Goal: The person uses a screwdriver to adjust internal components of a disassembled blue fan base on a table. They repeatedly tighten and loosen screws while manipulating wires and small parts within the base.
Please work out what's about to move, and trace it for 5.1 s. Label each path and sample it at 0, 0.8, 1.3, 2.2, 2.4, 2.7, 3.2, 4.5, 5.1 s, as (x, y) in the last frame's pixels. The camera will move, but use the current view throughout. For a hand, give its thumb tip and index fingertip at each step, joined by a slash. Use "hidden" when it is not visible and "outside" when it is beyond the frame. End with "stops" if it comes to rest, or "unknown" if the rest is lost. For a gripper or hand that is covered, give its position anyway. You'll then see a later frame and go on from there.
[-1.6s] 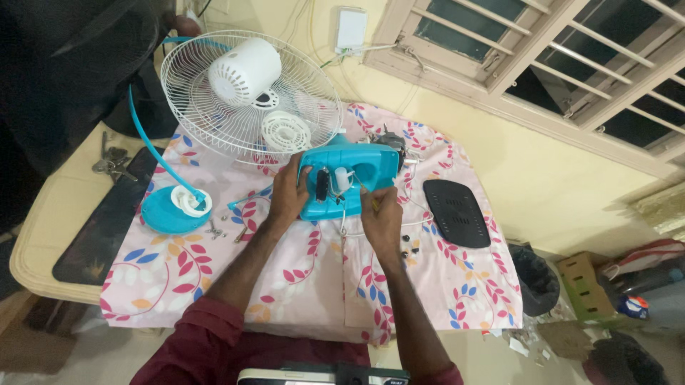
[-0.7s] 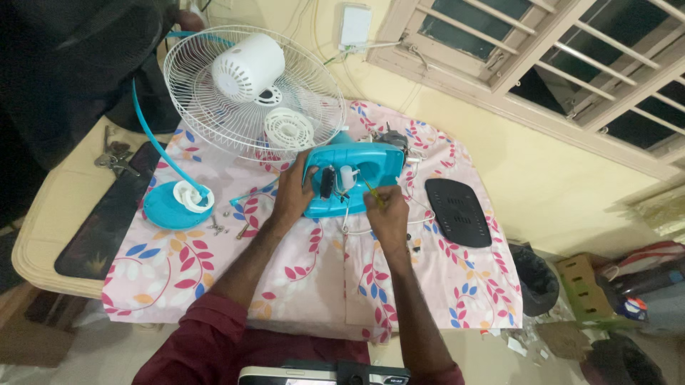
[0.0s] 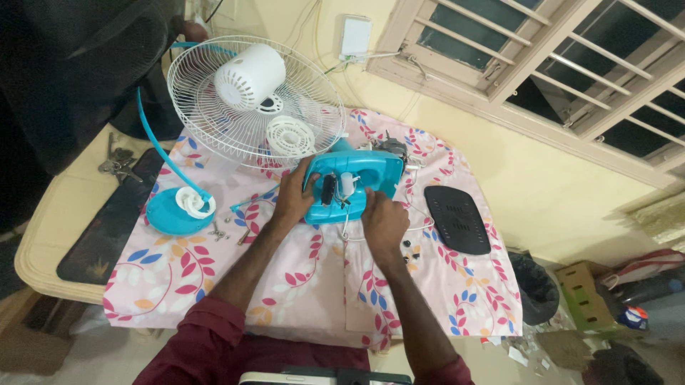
yellow-handled screwdriver: (369, 192) (368, 189) (373, 192) (359, 218) (350, 219) (369, 218) (363, 220) (405, 209) (402, 207)
knotted white power cord: (358, 240) (358, 240) (358, 240) (358, 240) (358, 240) (394, 228) (392, 228) (405, 197) (407, 198)
left hand: (317, 174)/(317, 153) (318, 173)/(317, 151) (318, 172)/(317, 151) (314, 168)/(308, 150) (311, 169)/(306, 151) (315, 173)/(309, 157) (315, 170)/(307, 159) stops
right hand: (369, 188)/(373, 201) (368, 187)/(373, 196) (374, 186)/(365, 198) (345, 224)/(354, 218) (339, 229)/(354, 219) (347, 231)/(363, 227) (344, 234)/(358, 226) (377, 200)/(400, 200) (377, 199)/(399, 200)

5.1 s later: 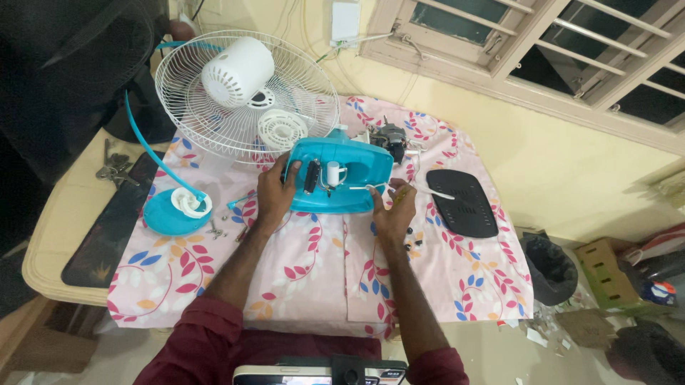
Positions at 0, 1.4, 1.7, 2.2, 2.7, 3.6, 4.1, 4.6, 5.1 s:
blue fan base: (338, 175) (338, 173) (337, 173) (339, 173) (340, 174) (338, 172) (364, 166) (364, 166) (346, 173)
yellow-handled screwdriver: (397, 196) (374, 193) (373, 194) (363, 202) (344, 200) (349, 199) (357, 203) (353, 202) (363, 199)
left hand: (299, 162)/(293, 153) (299, 165)/(293, 156) (308, 171)/(292, 154) (330, 191)/(285, 144) (328, 185)/(288, 145) (316, 168)/(284, 137) (318, 218)/(302, 158) (320, 207)/(317, 150) (330, 177)/(296, 137)
right hand: (372, 189)/(394, 189) (364, 192)/(373, 186) (359, 193)/(374, 188) (350, 197)/(365, 190) (345, 201)/(350, 194) (344, 204)/(351, 197) (353, 200)/(359, 193) (351, 204)/(358, 196) (363, 200)/(365, 194)

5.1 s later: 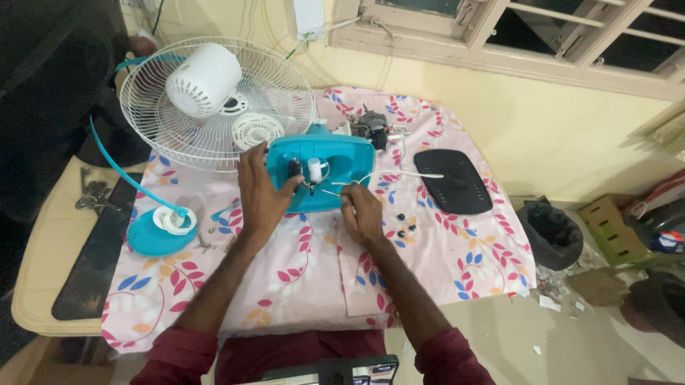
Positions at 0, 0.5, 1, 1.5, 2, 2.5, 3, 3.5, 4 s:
yellow-handled screwdriver: (342, 197) (376, 193) (372, 195) (372, 193) (413, 189) (421, 204) (409, 211) stops
left hand: (304, 180)/(263, 144) (309, 194)/(265, 155) (308, 195)/(265, 157) (306, 195)/(264, 157) (305, 194)/(264, 158) stops
right hand: (342, 198)/(344, 191) (366, 185)/(373, 176) (359, 185)/(373, 173) (366, 185)/(379, 174) (404, 181)/(407, 177) (415, 205)/(415, 198) (400, 218)/(398, 213) stops

